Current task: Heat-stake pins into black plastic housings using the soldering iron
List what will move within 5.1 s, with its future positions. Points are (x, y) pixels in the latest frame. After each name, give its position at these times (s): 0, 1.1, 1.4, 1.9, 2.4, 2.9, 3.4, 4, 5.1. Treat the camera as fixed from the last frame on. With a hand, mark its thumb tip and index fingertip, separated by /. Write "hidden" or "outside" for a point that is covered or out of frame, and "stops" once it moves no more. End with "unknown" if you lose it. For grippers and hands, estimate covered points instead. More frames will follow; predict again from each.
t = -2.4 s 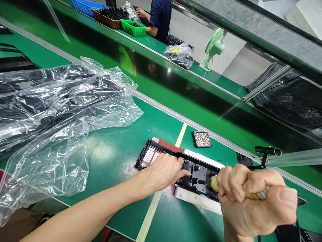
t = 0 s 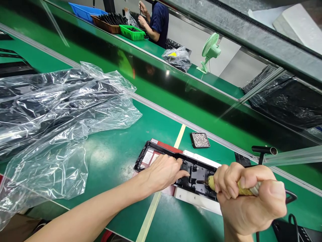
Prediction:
soldering iron with yellow taped handle: (228, 185) (228, 185) (228, 184) (229, 186) (228, 184) (229, 184) (243, 179) (235, 167) (241, 164)
right hand: (265, 176)/(246, 190) (268, 177)/(246, 190) (268, 177)/(247, 191) (270, 181)/(249, 195) (272, 178)/(249, 193) (276, 179)/(250, 193) (305, 173)/(272, 185) (275, 154)/(254, 165) (263, 147)/(242, 160)

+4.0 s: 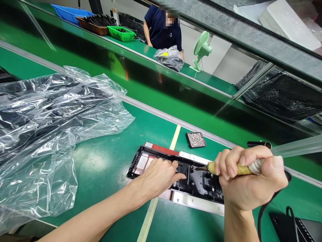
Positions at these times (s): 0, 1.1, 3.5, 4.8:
soldering iron with yellow taped handle: (229, 168) (235, 165) (242, 165) (237, 164)
left hand: (183, 175)/(171, 173) (181, 174)/(170, 175) (259, 136)/(246, 157) (251, 132)/(249, 160)
right hand: (268, 151)/(248, 165) (255, 145)/(236, 160) (240, 148)/(222, 150) (234, 145)/(218, 145)

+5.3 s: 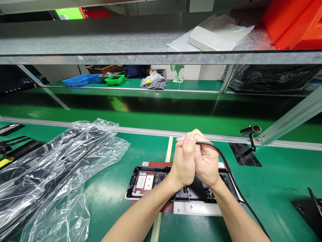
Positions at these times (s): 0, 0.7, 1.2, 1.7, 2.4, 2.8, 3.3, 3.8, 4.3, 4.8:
left hand: (191, 132)/(206, 153) (192, 132)/(203, 153) (194, 133)/(206, 154) (196, 135)/(210, 155) (196, 134)/(212, 153) (196, 134)/(208, 154) (196, 133)/(206, 155) (195, 133)/(208, 154) (195, 134)/(212, 153) (195, 133)/(212, 152)
right hand: (187, 143)/(180, 147) (188, 142)/(179, 147) (190, 143)/(180, 148) (193, 144)/(181, 148) (194, 143)/(181, 148) (195, 142)/(181, 148) (190, 143)/(180, 147) (193, 143)/(180, 149) (190, 142)/(180, 148) (190, 142)/(181, 149)

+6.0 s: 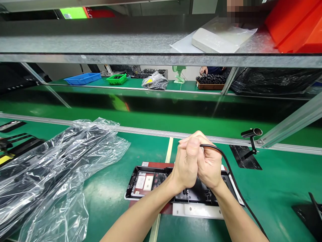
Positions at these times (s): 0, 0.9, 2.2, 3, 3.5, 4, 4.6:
left hand: (196, 134)/(213, 154) (196, 136)/(210, 155) (196, 135)/(214, 153) (196, 135)/(206, 157) (197, 135)/(211, 156) (196, 134)/(212, 155) (194, 136)/(213, 154)

